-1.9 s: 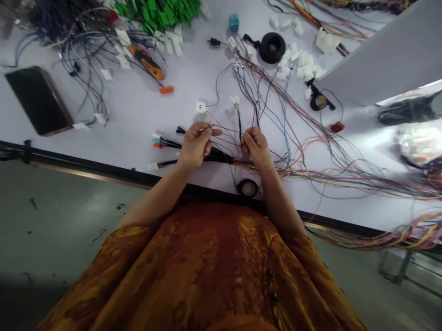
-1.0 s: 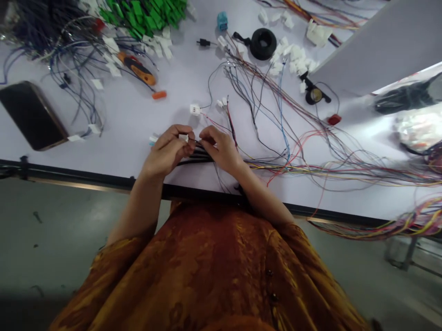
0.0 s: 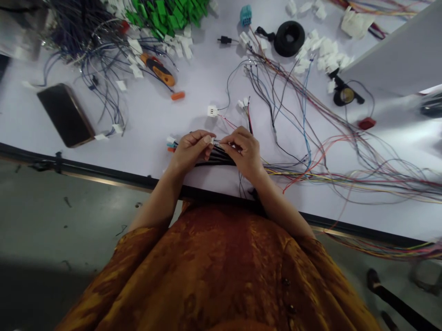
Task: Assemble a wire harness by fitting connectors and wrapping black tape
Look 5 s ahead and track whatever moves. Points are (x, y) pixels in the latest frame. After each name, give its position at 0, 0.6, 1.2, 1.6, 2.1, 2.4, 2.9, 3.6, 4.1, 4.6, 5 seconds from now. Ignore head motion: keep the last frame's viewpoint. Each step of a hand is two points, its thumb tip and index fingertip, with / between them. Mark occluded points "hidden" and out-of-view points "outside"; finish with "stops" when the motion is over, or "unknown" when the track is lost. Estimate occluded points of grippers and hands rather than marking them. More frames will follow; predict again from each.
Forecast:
multicolored wire harness: (242, 165) (241, 166) (243, 167) (242, 166) (253, 168) (254, 166) (259, 167) (260, 168) (261, 169) stops
black tape roll with tan core: (344, 96) (344, 96) (344, 96) (344, 96) (344, 96) (344, 96) (354, 95) (392, 101) stops
left hand: (213, 137)/(214, 138) (216, 137)/(216, 142) (220, 145)/(220, 149) (219, 142)/(220, 144) (216, 144)/(217, 143) (202, 147)/(205, 146) (266, 160)/(266, 159) (265, 114)/(270, 115) (278, 92)/(274, 94) (266, 87)/(261, 92) (288, 114)/(279, 118)
right hand: (221, 144)/(220, 146) (221, 143)/(222, 148) (222, 147)/(223, 152) (223, 145)/(225, 151) (223, 146)/(223, 151) (270, 124)/(269, 128) (318, 98)/(327, 89) (276, 132)/(278, 135) (275, 132)/(274, 131) (305, 119)/(297, 131) (300, 123)/(292, 132)

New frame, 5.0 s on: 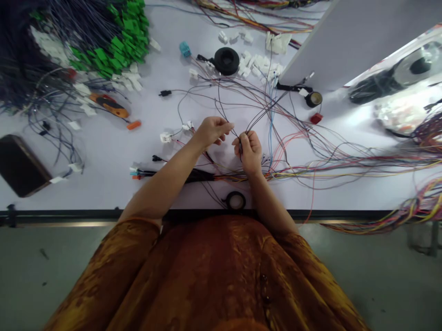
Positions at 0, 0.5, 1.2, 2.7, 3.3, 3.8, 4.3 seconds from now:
left hand: (235, 124)/(229, 129) (228, 119)/(231, 115) (213, 112)/(215, 110) (215, 128)/(217, 128) (208, 125)/(212, 123) (217, 113)/(222, 117) (222, 113)/(229, 118)
right hand: (244, 130)/(243, 139) (240, 132)/(237, 135) (245, 130)/(244, 133) (238, 136)/(236, 140) (237, 140)/(238, 146) (228, 137)/(228, 141) (237, 125)/(235, 139)

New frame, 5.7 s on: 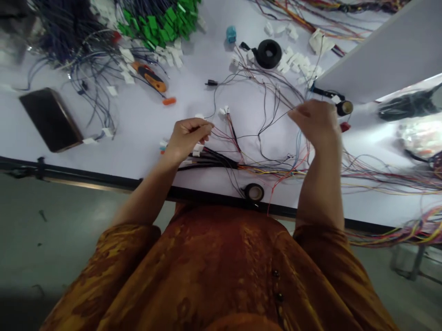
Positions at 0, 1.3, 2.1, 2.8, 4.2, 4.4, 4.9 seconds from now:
black tape roll: (254, 192) (254, 192) (254, 192) (254, 192) (254, 192) (255, 189) (271, 166)
small white connector: hidden (201, 143) (208, 142) (208, 144) (200, 134) (200, 136) (198, 133)
left hand: (213, 126)/(215, 128) (199, 141)/(198, 142) (210, 136)/(207, 141) (207, 140)/(205, 142) (198, 130)/(203, 133) (198, 129)/(203, 133) (201, 128)/(204, 131)

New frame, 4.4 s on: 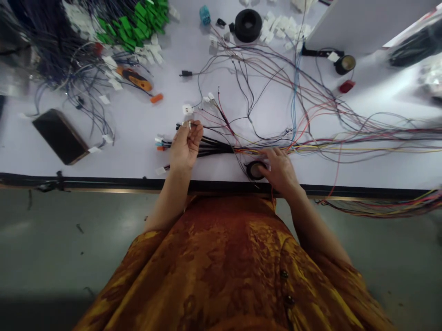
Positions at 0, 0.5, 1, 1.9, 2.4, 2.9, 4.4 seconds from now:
black tape roll: (256, 170) (264, 139) (215, 110) (205, 115) (205, 129) (229, 119) (216, 107)
multicolored wire harness: (241, 150) (238, 146) (237, 145) (235, 143) (236, 145) (241, 145) (242, 141)
small white connector: (189, 125) (186, 121) (187, 118) (191, 112) (189, 112) (194, 114) (203, 133)
left hand: (185, 118)/(192, 121) (187, 115)/(191, 118) (189, 111)/(194, 118) (198, 112)/(200, 115) (193, 107)/(196, 112) (196, 116)/(199, 115) (219, 127)/(223, 124)
right hand: (260, 162)/(260, 151) (272, 139)/(268, 130) (210, 99)/(215, 102) (207, 118)/(213, 117) (217, 145)/(213, 134) (233, 113)/(231, 113) (226, 107)/(224, 119)

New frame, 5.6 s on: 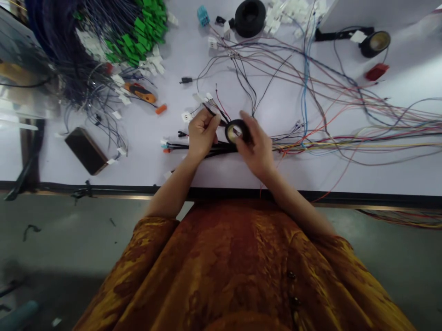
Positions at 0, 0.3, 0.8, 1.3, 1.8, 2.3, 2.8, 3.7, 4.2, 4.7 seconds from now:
black tape roll: (221, 115) (223, 114) (231, 138) (234, 137) (233, 133) (234, 123) (235, 113) (254, 117) (235, 136) (228, 120)
small white connector: (198, 99) (231, 135) (201, 99) (196, 107) (207, 80) (238, 96) (232, 167) (206, 100) (238, 56) (269, 159)
left hand: (221, 112)/(217, 120) (232, 129)/(230, 132) (218, 105)/(214, 112) (230, 112)/(226, 113) (228, 105)/(227, 109) (237, 111)/(236, 117) (231, 138)/(236, 141) (237, 116)/(233, 121) (241, 109)/(235, 115) (238, 136)/(244, 137)

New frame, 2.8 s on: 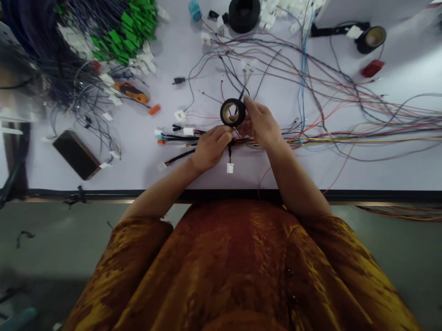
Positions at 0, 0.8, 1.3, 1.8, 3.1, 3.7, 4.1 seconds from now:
black tape roll: (232, 112) (251, 116) (233, 135) (225, 120) (245, 127) (238, 155) (233, 177)
small white connector: (230, 168) (202, 100) (234, 53) (267, 159) (200, 90) (200, 105) (186, 123)
left hand: (228, 138)/(233, 141) (234, 115)/(230, 121) (238, 108)/(232, 115) (235, 136)/(242, 137) (237, 123)/(232, 124) (236, 123)/(226, 126) (228, 122)/(227, 124)
right hand: (237, 98)/(238, 110) (254, 111)/(251, 106) (232, 144)/(235, 123) (232, 106)/(232, 109) (236, 133)/(234, 118) (230, 138)/(227, 140) (219, 174)/(222, 168)

